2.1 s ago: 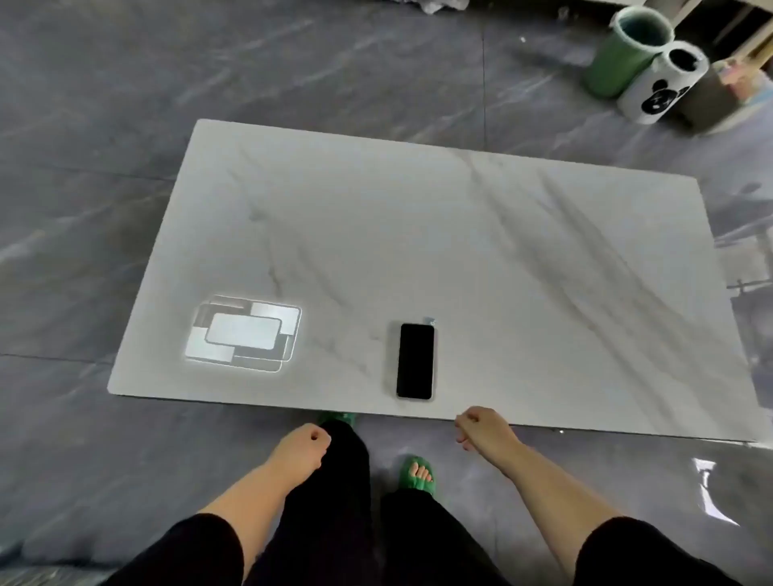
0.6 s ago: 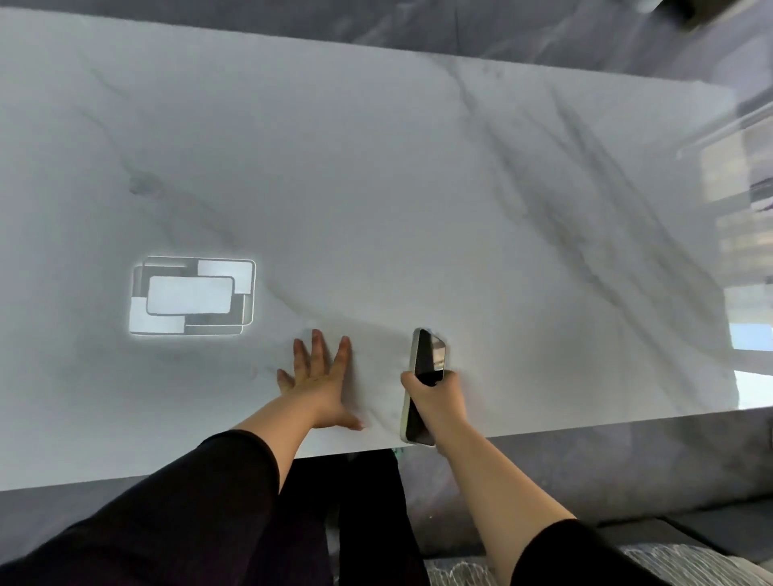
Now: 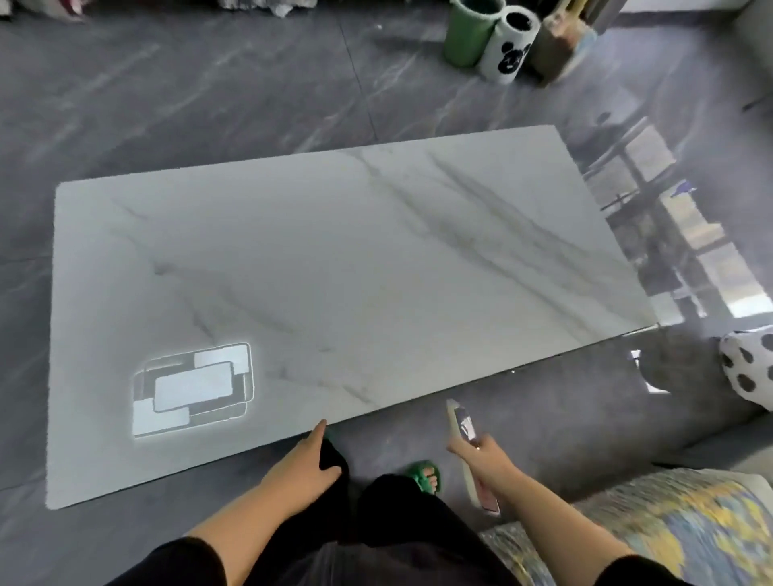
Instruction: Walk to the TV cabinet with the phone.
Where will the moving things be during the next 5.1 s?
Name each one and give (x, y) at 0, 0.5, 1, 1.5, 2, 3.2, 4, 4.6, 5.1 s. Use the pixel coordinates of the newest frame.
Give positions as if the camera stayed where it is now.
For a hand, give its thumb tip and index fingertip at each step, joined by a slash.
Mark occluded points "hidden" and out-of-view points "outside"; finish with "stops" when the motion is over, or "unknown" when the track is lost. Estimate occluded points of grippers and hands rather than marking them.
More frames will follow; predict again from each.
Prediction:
smartphone in a light case: (472, 458) (635, 571) (761, 509) outside outside (716, 73) outside outside outside
left hand: (342, 468)/(323, 415) (489, 429)/(485, 425) (653, 358)/(647, 362) (772, 324)/(763, 326) (749, 269)/(740, 271) (639, 92)/(639, 96) outside outside outside
right hand: (446, 442)/(465, 451) (603, 535)/(600, 555) (745, 479)/(729, 499) outside outside (695, 81)/(706, 84) outside outside outside

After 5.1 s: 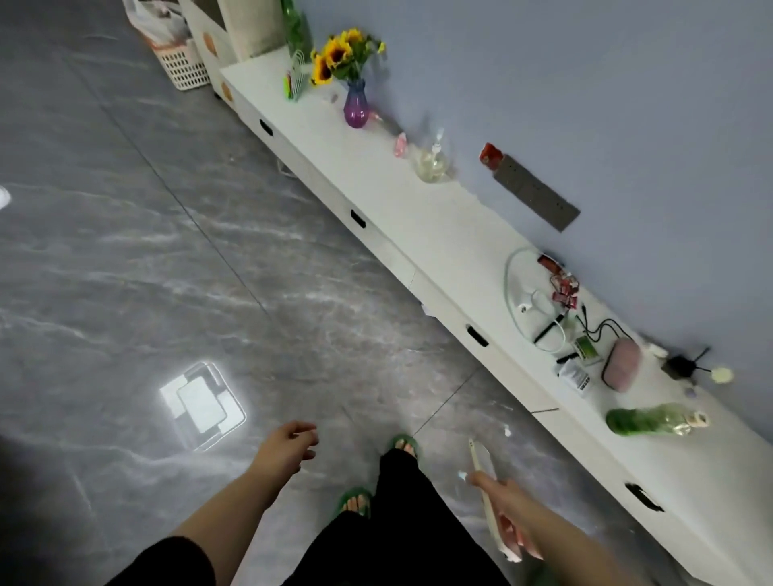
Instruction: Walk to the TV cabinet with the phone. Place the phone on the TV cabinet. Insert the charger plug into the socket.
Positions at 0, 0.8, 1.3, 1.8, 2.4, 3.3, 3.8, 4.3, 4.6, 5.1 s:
smartphone in a light case: (495, 500) (448, 236) (443, 233) (454, 239) (465, 231) stops
white charger plug: (527, 304) (527, 304) (527, 304) (527, 304) (527, 304) (512, 276) (504, 260) (494, 207) (503, 181) (504, 176)
left hand: (314, 436)/(317, 432) (341, 207)/(342, 212) (403, 180)/(406, 184) (451, 227)/(431, 202) (450, 233)/(434, 209) (446, 233)/(438, 192) stops
right hand: (468, 482)/(482, 498) (434, 215)/(442, 241) (436, 213)/(438, 235) (445, 225)/(463, 243) (454, 221)/(481, 236) (518, 288)/(530, 286) (501, 247)/(513, 255) (504, 201)/(493, 200) (502, 176)/(499, 179) (505, 170)/(499, 172)

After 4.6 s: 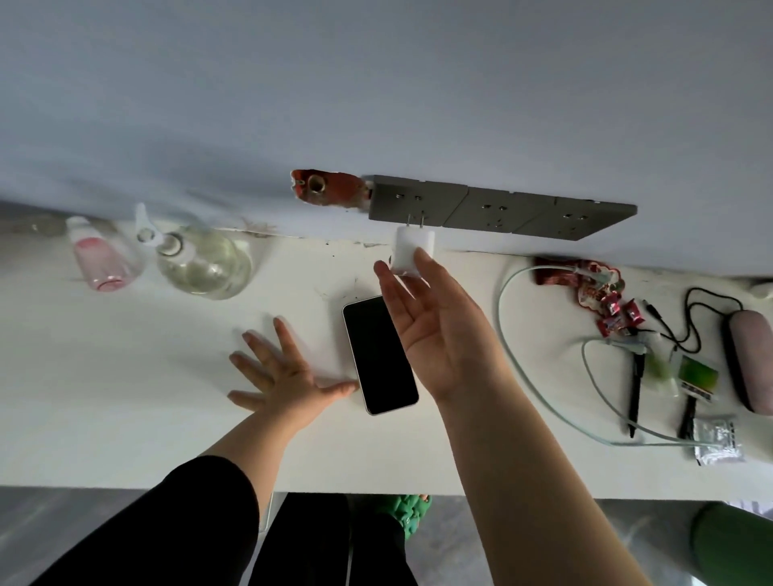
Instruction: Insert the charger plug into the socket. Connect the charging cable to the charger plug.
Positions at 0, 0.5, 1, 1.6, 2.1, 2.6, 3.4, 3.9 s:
white charger plug: (412, 249) (401, 232) (406, 225) (408, 214) stops
pale green charging cable: (606, 442) (606, 442) (606, 442) (606, 442) (606, 442) (534, 445) (573, 442) (556, 444)
right hand: (411, 259)/(404, 256) (407, 234)/(392, 242) (412, 229)/(390, 231) (411, 216)/(401, 224) (493, 355)/(524, 331) (435, 390)/(443, 380) (469, 335)/(451, 315) (407, 280)/(385, 287)

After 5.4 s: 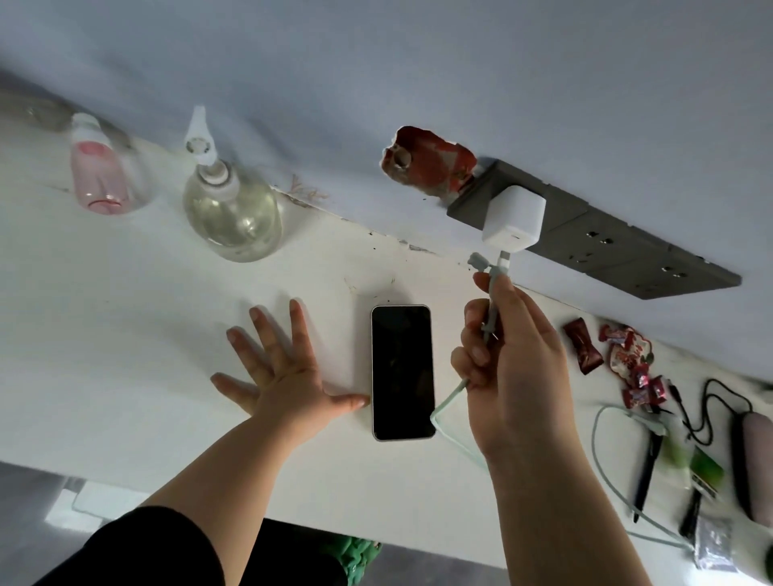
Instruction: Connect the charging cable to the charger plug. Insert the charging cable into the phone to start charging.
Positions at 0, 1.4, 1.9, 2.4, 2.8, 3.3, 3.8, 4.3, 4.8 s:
smartphone in a light case: (402, 372) (402, 372) (402, 372) (402, 372) (402, 372) (402, 372) (402, 372) (397, 381) (369, 402)
pale green charging cable: (471, 454) (470, 399) (483, 404) (509, 464) (498, 460) (486, 546) (596, 543) (612, 555) outside
left hand: (374, 404)/(291, 304) (376, 403)/(291, 304) (377, 400)/(292, 302) (388, 399)/(299, 303) (381, 408)/(301, 297) (379, 407)/(299, 304) (335, 403)/(342, 297) (380, 372)/(433, 365) (347, 418)/(393, 362)
right hand: (497, 275)/(472, 279) (506, 258)/(483, 261) (507, 249)/(486, 252) (525, 416)/(551, 387) (525, 452)/(522, 429) (540, 403)/(536, 437) (481, 449)/(479, 438) (484, 462)/(473, 478) (521, 492)/(511, 500)

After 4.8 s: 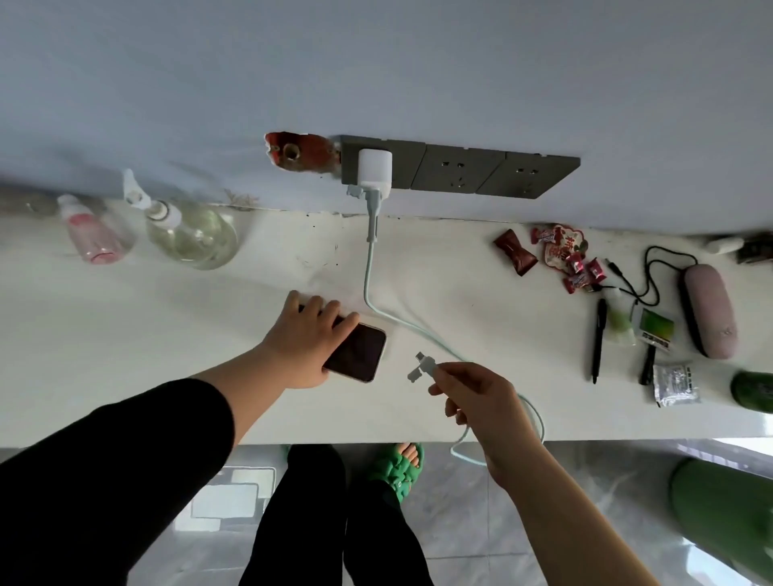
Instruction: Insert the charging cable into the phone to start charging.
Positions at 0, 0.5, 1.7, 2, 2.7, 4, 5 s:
smartphone in a light case: (338, 344) (328, 464) outside outside (246, 404) (291, 488) (266, 375)
pale green charging cable: (531, 408) (573, 446) outside hidden hidden hidden (395, 374)
left hand: (323, 359)/(349, 310) (315, 584)/(346, 367) unknown
right hand: (434, 368)/(427, 375) (626, 542)/(575, 503) outside/(449, 545) unknown

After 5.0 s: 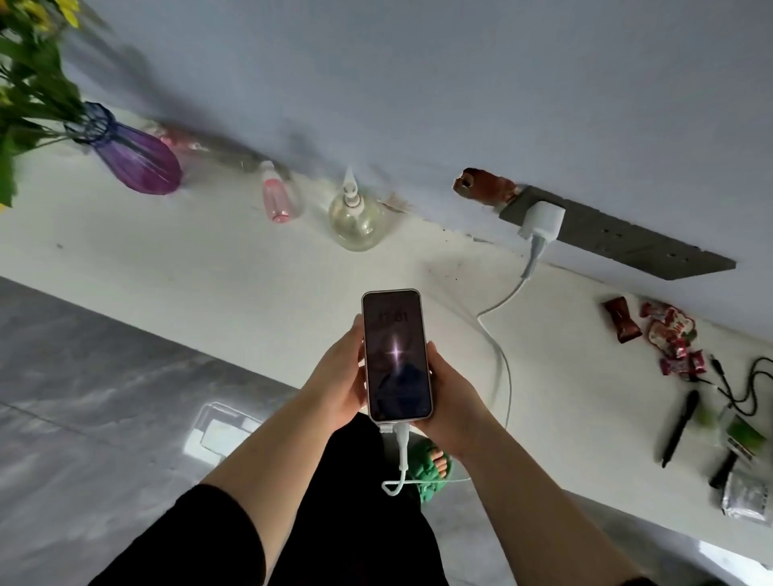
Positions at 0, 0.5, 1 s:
smartphone in a light case: (397, 355) (398, 323) (400, 314)
pale green charging cable: (507, 393) (505, 377) (503, 382)
left hand: (363, 315)/(393, 332) (382, 308)/(391, 311) (378, 302)/(395, 311)
right hand: (426, 345)/(388, 347) (417, 320)/(405, 332) (436, 317)/(415, 330)

